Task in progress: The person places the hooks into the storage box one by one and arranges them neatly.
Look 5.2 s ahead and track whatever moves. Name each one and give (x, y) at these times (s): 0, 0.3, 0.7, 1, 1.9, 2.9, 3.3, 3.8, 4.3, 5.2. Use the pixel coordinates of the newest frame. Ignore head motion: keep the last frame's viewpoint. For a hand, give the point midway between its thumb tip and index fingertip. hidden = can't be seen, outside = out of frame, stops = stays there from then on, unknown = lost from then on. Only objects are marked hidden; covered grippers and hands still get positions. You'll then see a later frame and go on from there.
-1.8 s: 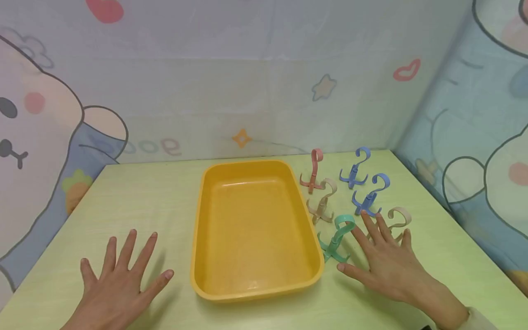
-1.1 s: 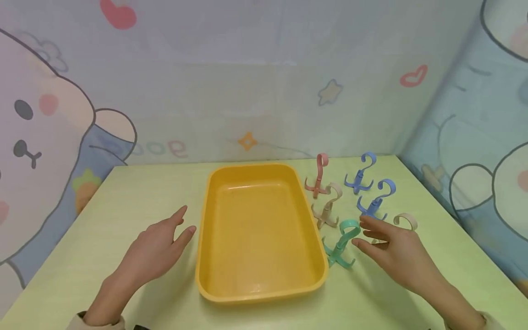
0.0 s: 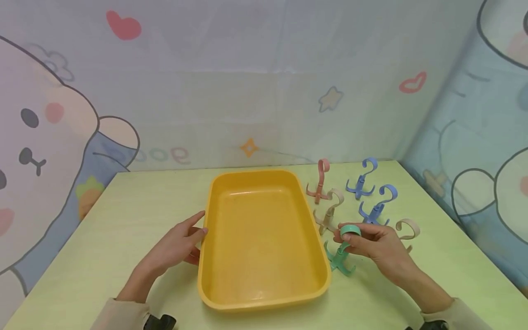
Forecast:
green plastic hook: (342, 252) (342, 251) (347, 243) (348, 238) (305, 209) (265, 202) (257, 199) (247, 199) (241, 197) (235, 196)
right hand: (335, 229) (334, 225) (340, 214) (340, 206) (298, 181) (259, 175) (250, 175) (239, 176) (233, 177) (226, 177)

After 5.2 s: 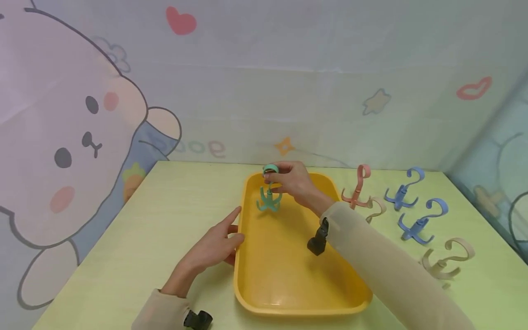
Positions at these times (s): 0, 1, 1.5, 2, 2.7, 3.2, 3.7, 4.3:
right hand: (262, 174) (259, 173) (258, 173) (258, 172) (258, 173) (262, 170) (277, 166) (298, 180)

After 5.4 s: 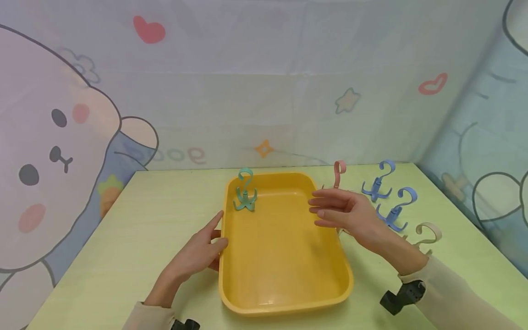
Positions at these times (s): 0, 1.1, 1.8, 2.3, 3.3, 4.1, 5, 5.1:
right hand: (309, 201) (348, 219) (374, 231) (390, 238) (425, 254) (430, 245) (407, 231) (405, 230)

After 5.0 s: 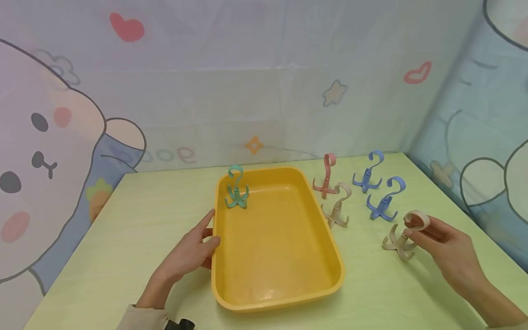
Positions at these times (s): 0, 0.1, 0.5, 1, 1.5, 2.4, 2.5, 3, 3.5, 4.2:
beige plastic hook: (404, 237) (404, 236) (404, 236) (403, 235) (398, 234) (381, 231) (378, 230) (363, 224) (337, 215) (316, 210)
right hand: (396, 220) (394, 219) (392, 215) (392, 216) (390, 214) (374, 209) (371, 208) (357, 201) (332, 194) (311, 189)

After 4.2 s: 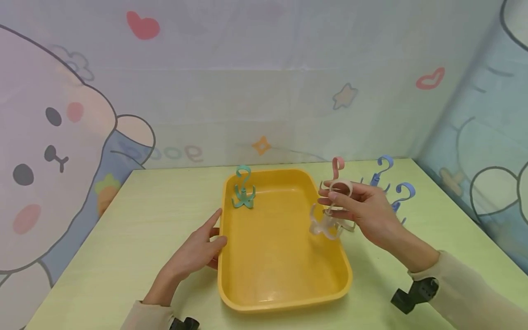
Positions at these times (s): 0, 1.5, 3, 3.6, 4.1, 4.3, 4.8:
beige plastic hook: (329, 214) (304, 206) (290, 194) (283, 190) stops
right hand: (320, 192) (296, 185) (282, 173) (274, 170) stops

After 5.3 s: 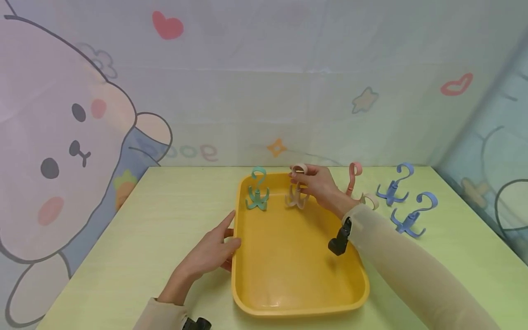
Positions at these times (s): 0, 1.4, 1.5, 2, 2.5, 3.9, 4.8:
right hand: (288, 171) (288, 170) (287, 171) (288, 170) (291, 164) (310, 164) (322, 174)

